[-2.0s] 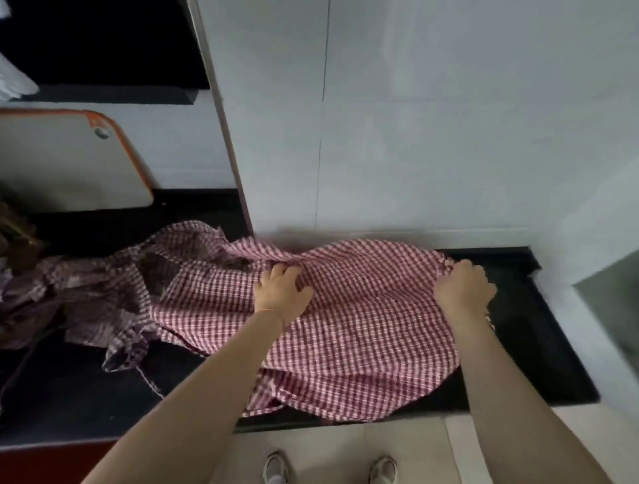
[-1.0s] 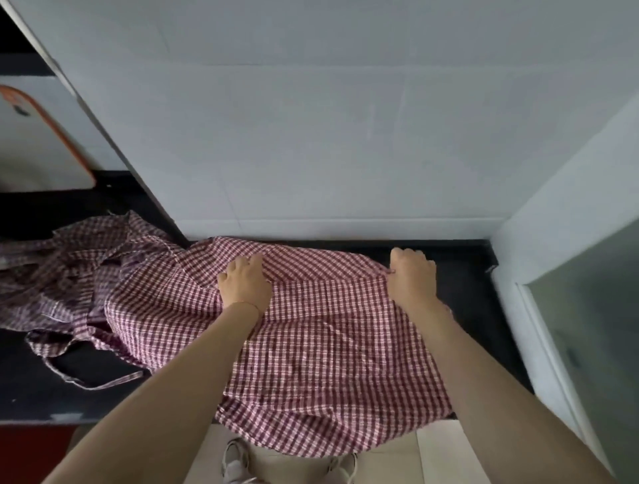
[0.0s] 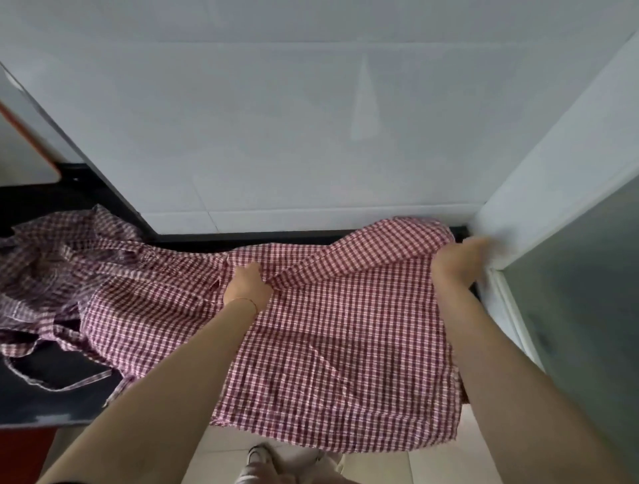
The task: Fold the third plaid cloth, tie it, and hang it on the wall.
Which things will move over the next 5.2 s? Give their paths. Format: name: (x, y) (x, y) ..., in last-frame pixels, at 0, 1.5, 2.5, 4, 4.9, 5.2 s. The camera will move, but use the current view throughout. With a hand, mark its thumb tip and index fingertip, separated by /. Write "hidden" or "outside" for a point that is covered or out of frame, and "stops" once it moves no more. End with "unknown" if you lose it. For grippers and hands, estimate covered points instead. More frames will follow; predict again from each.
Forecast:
red and white plaid apron: (290, 334) (303, 277) (296, 348) (291, 303) (277, 316) (277, 329)
left hand: (260, 286)/(258, 272) (218, 117)/(217, 132) (269, 294)/(248, 304) (294, 305)/(273, 288) (258, 345)/(262, 339) (238, 322)/(245, 318)
right hand: (459, 246)/(478, 242) (414, 110)/(409, 137) (352, 293)/(402, 286) (391, 290)/(422, 291) (395, 330)/(401, 332) (442, 345)/(441, 338)

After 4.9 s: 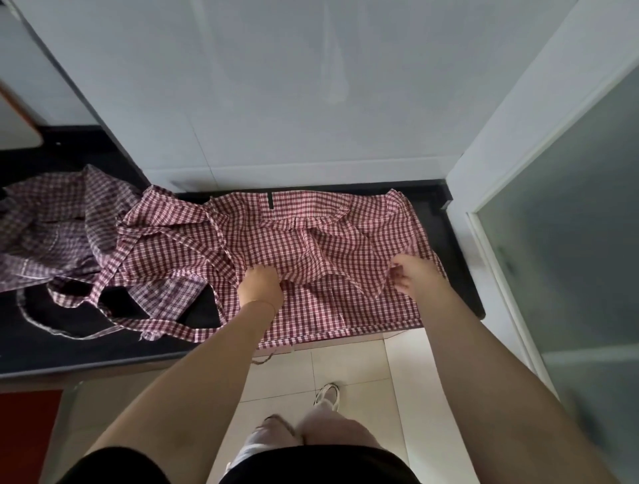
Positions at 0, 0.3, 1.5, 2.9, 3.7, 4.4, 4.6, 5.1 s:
red and white plaid apron: (285, 259) (287, 268) (304, 283) (280, 255) (273, 251) (280, 266) (279, 264) (274, 267)
left hand: (269, 286)/(272, 281) (254, 261)/(260, 258) (279, 332)/(276, 331) (332, 247)/(326, 217) (324, 258)/(328, 217) (355, 284)/(335, 240) (353, 288)/(336, 239) (356, 267)/(336, 226)
right hand: (389, 264)/(393, 266) (428, 271)/(427, 269) (449, 299)/(449, 302) (398, 214)/(398, 218) (416, 211)/(417, 212) (412, 259)/(416, 258) (430, 281)/(433, 277) (349, 262)/(351, 239)

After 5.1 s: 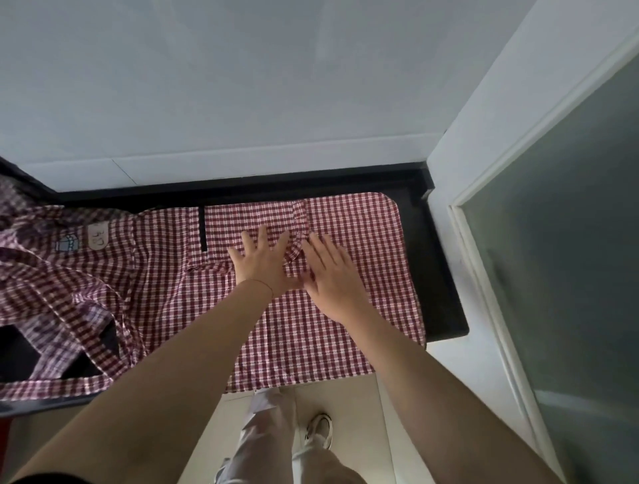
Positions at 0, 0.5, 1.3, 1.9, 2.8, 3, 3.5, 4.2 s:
red and white plaid apron: (205, 284) (205, 282) (207, 276) (206, 276) (280, 283) (268, 280) (278, 273) (180, 271)
left hand: (311, 278)/(287, 226) (308, 277)/(284, 222) (309, 278)/(284, 223) (308, 278)/(284, 223) (263, 272)/(255, 242) (245, 297)/(235, 262) (94, 287)/(81, 266) outside/(5, 284)
right hand: (303, 273)/(306, 242) (402, 207)/(409, 206) (367, 207)/(359, 201) (295, 231)/(301, 212) (361, 267)/(368, 242) (336, 263)/(347, 234) (213, 260)/(221, 250) (65, 216)/(84, 228)

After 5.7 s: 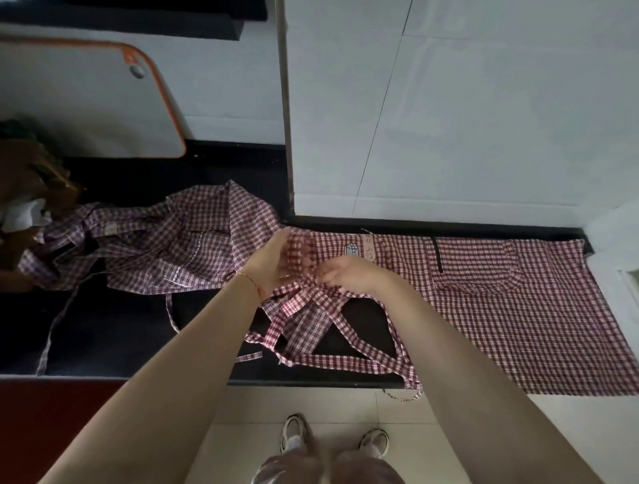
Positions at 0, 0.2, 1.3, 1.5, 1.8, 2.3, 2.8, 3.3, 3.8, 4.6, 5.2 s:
red and white plaid apron: (439, 304) (437, 302) (455, 309) (439, 309) (459, 312) (414, 290) (422, 291) (431, 302) (427, 302) (445, 308) (448, 310)
left hand: (294, 229)/(307, 251) (289, 285)/(279, 294) (348, 264)/(353, 270) (330, 281)/(340, 291) (343, 288)/(340, 299) (330, 279)/(337, 296) (372, 329)/(368, 289) (349, 390)/(338, 375) (386, 316)/(383, 317) (421, 357)/(405, 344) (398, 335)/(400, 334)
right hand: (324, 281)/(314, 276) (344, 266)/(332, 264) (404, 310)/(411, 309) (389, 333)/(387, 319) (408, 305)/(407, 312) (398, 313)/(415, 282) (407, 326)/(421, 298) (412, 347)/(420, 313) (400, 358)/(419, 313) (431, 347)/(429, 343) (410, 348)/(413, 354)

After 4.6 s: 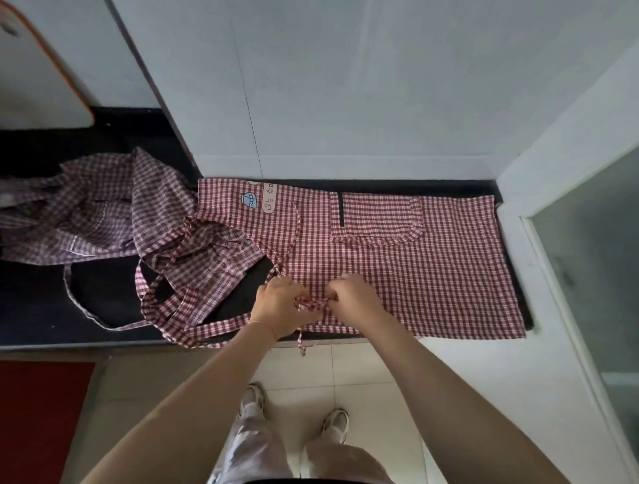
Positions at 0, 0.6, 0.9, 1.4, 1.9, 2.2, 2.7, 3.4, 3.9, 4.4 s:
red and white plaid apron: (344, 259) (344, 261) (344, 262) (342, 261) (343, 264) (343, 264) (336, 261) (337, 263) (343, 267) (334, 279)
left hand: (318, 307)/(307, 297) (295, 288)/(300, 288) (288, 293)/(293, 294) (296, 294)/(285, 310) (292, 310)/(282, 300) (295, 307)/(290, 311) (283, 294)/(281, 302) (293, 279)/(276, 255) (335, 335)/(353, 299) (296, 320)/(294, 307)
right hand: (329, 298)/(329, 295) (303, 299)/(306, 304) (293, 327)/(296, 336) (333, 366)/(333, 366) (314, 312)/(319, 314) (303, 330)/(315, 302) (320, 306)/(324, 278) (381, 288)/(394, 268) (386, 338)/(373, 311) (435, 310)/(435, 302)

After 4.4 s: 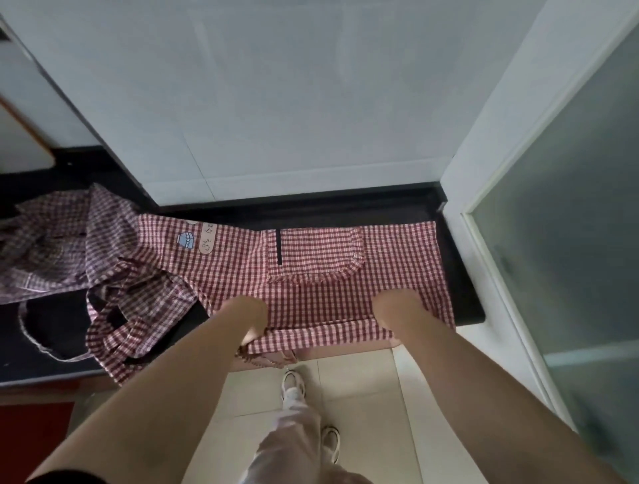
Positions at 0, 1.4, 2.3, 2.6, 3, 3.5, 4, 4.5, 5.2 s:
red and white plaid apron: (285, 289) (266, 258) (292, 256) (290, 260) (287, 258) (286, 254) (290, 252) (289, 254) (292, 259)
left hand: (247, 332)/(248, 321) (326, 245)/(330, 228) (359, 257)/(347, 231) (357, 258)/(343, 234) (365, 263)/(338, 229) (369, 268)/(337, 229) (368, 271)/(337, 230) (369, 270)/(338, 229) (363, 275)/(345, 233)
right hand: (384, 310)/(386, 302) (382, 242)/(383, 234) (381, 254)/(379, 241) (425, 244)/(435, 233) (435, 251)/(441, 250) (439, 257)/(438, 262) (437, 235)/(431, 234) (436, 235)/(443, 233) (360, 250)/(358, 237)

